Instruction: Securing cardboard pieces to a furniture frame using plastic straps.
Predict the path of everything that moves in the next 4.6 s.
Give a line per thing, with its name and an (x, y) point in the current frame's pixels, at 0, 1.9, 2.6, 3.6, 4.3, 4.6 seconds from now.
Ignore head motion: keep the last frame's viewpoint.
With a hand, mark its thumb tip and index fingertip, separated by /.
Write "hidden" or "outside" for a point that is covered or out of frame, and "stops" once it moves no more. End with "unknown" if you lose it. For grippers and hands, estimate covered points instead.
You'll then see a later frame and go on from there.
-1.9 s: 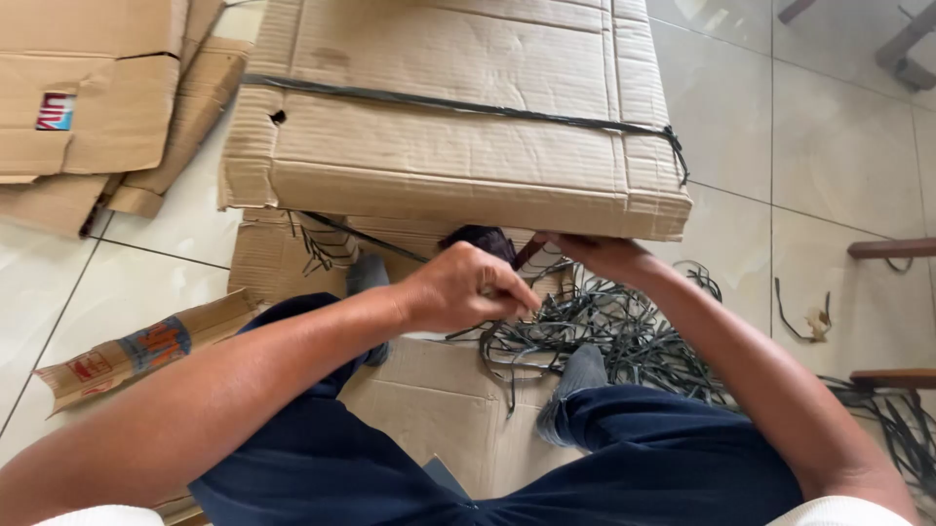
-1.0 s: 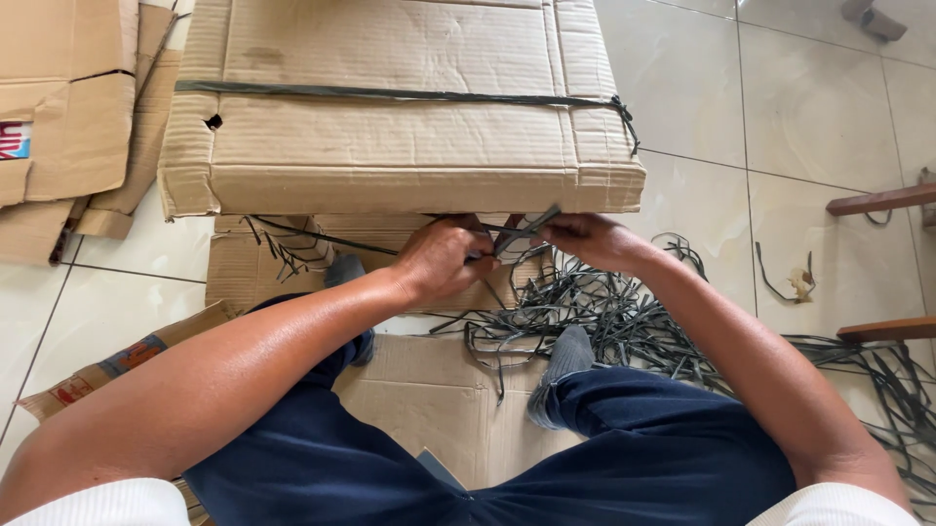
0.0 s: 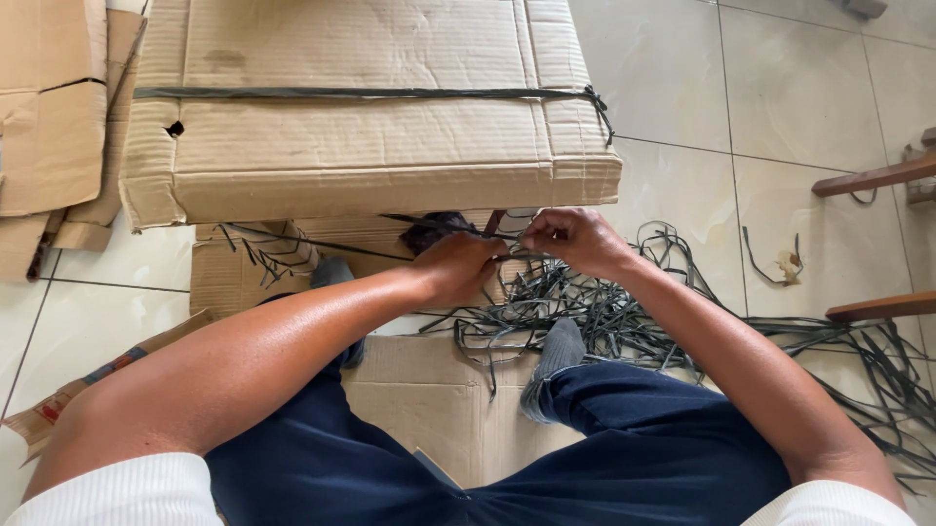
black plastic strap: (351, 248) hidden hidden (107, 3) outside outside
left hand: (493, 267)/(506, 257) (409, 231)/(404, 219) (360, 250)/(359, 228) outside outside outside
right hand: (530, 241)/(527, 241) (564, 171)/(545, 166) (575, 155)/(593, 125) outside outside outside

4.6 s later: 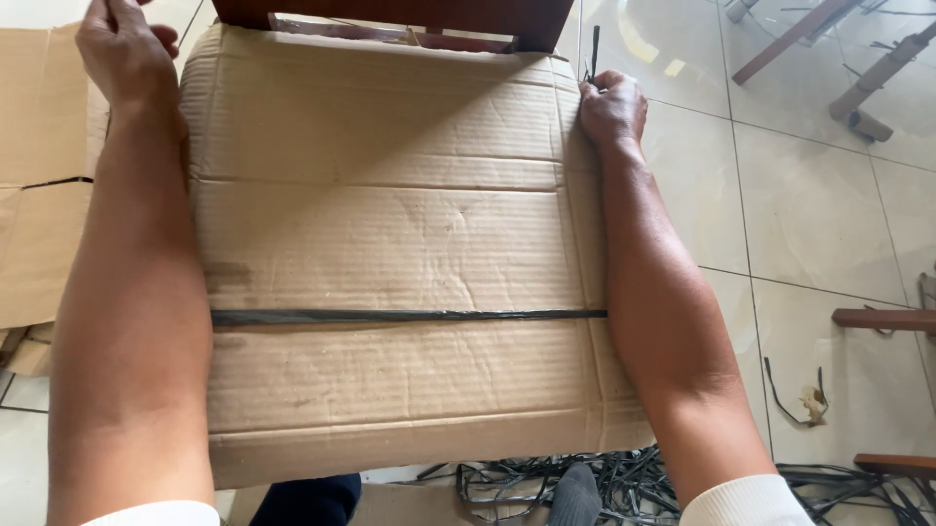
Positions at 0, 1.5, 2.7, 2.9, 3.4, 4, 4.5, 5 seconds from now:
black plastic strap: (595, 51) (346, 58) (385, 50) (372, 52) (362, 55) (358, 62) (389, 61) (407, 62)
left hand: outside (491, 61)/(490, 54) (260, 35)/(264, 30) (203, 32)/(215, 28) (196, 44)/(198, 54) (196, 46)/(213, 63) (228, 41)/(214, 78) (236, 9)/(235, 22)
right hand: (583, 84)/(591, 85) (542, 64)/(547, 60) (517, 83)/(514, 78) (513, 86)/(507, 85) (495, 92)/(492, 86) (506, 83)/(506, 80) (557, 76)/(562, 72) (579, 80)/(578, 87)

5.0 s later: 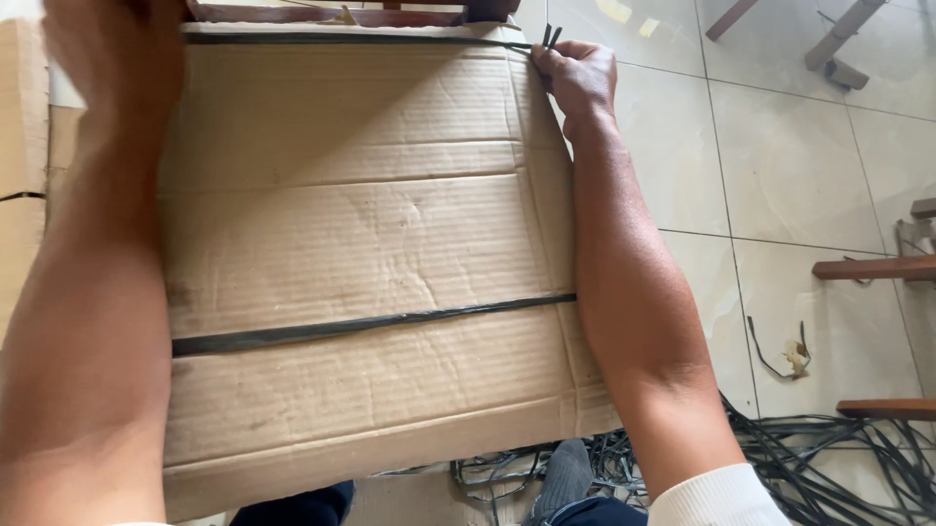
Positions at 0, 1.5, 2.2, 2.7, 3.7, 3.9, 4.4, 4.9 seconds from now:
black plastic strap: (351, 39) (337, 41) (340, 46) (339, 45) stops
left hand: outside/(150, 6) (539, 42)/(527, 33) (532, 47)/(527, 49) (538, 47)/(529, 47) (543, 35)/(536, 33) (536, 53)/(546, 41) (549, 63)/(541, 35) (544, 60)/(541, 44)
right hand: (535, 47)/(535, 55) (548, 32)/(543, 38) (545, 35)/(544, 41) (540, 37)/(547, 50) (548, 39)/(533, 48) stops

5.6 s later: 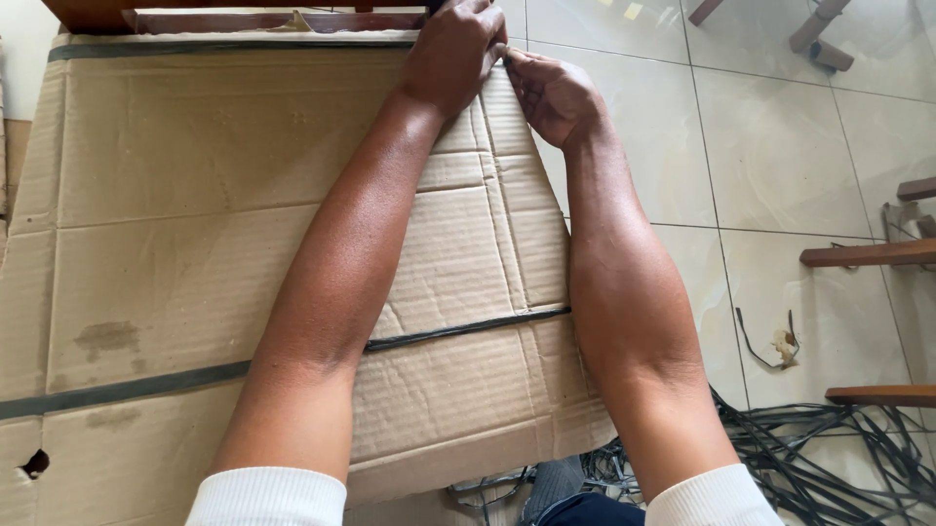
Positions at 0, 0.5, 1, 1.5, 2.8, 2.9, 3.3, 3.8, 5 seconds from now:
left hand: (506, 47)/(497, 42) (502, 50)/(494, 37) (502, 41)/(497, 26) (503, 33)/(493, 26) (500, 42)/(488, 42) (502, 40)/(486, 38) (481, 52)/(499, 38) (497, 47)/(491, 44) (501, 41)/(489, 34)
right hand: (516, 52)/(505, 52) (509, 61)/(507, 72) (508, 59)/(513, 70) (506, 49)/(505, 54) (506, 37)/(491, 50) (513, 35)/(494, 49) (511, 34)/(498, 50) (509, 44)/(499, 48) (507, 41)/(515, 48)

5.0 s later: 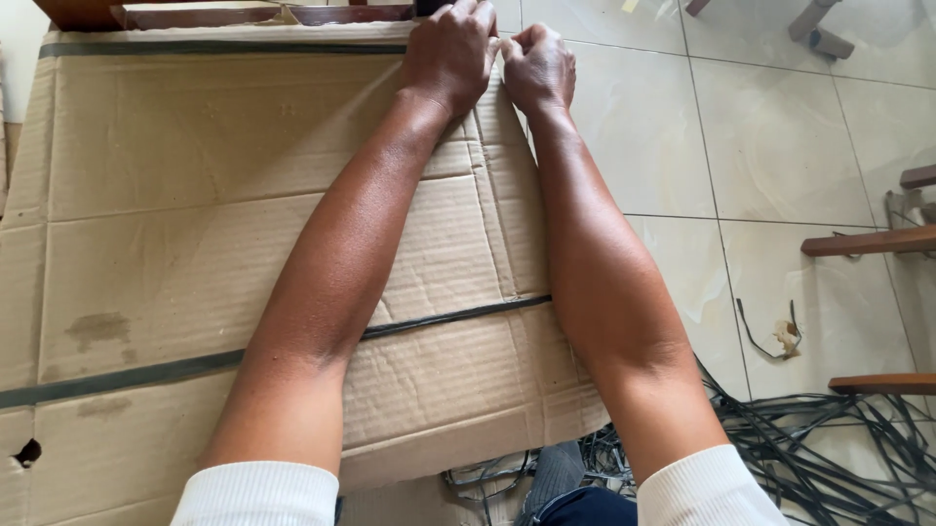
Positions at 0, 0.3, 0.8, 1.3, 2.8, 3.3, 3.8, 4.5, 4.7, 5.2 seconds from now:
black plastic strap: (263, 48) (263, 37) (263, 37) hidden hidden hidden hidden (579, 426) (553, 442) (524, 488)
black plastic strap: hidden hidden hidden hidden hidden hidden hidden (544, 404) (524, 420) (495, 456)
left hand: (500, 40)/(488, 33) (504, 39)/(489, 33) (480, 99)/(462, 63) (661, 436)/(675, 424) (508, 441)/(503, 394) (520, 449)/(505, 393) (520, 449)/(504, 395) (523, 416)/(510, 394) (531, 382)/(523, 393) (555, 384)/(551, 401)
right hand: (505, 40)/(514, 47) (512, 21)/(522, 25) (596, 229)/(599, 242) (553, 400)/(558, 401) (635, 373)/(652, 367) (615, 396)/(616, 378) (656, 398)/(659, 390) (559, 400)/(561, 398) (525, 431)/(530, 423) (478, 499)/(473, 492)

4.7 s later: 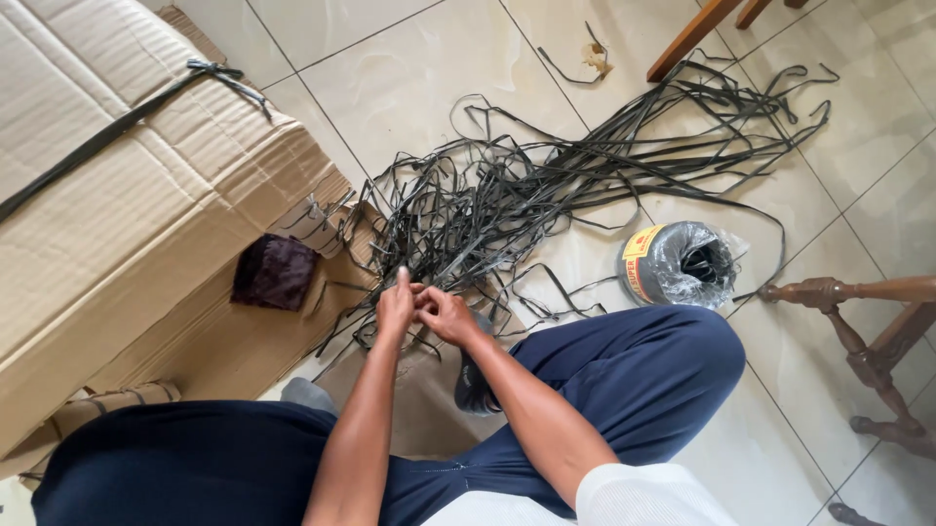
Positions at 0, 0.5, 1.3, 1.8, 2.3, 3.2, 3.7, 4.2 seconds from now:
black plastic strap: (417, 304) (390, 357) (286, 481) (6, 507) outside outside stops
black plastic strap: (417, 304) (401, 346) (328, 428) (108, 406) (81, 466) outside outside outside
left hand: (406, 270)/(413, 283) (405, 257)/(413, 274) (277, 340)/(293, 345) (138, 425)/(150, 410) outside outside outside outside
right hand: (416, 311)/(420, 303) (417, 387)/(411, 385) (281, 325)/(275, 327) (160, 447)/(149, 438) (146, 428)/(163, 409) (94, 391)/(105, 371) (105, 370)/(109, 335) (163, 376)/(146, 347)

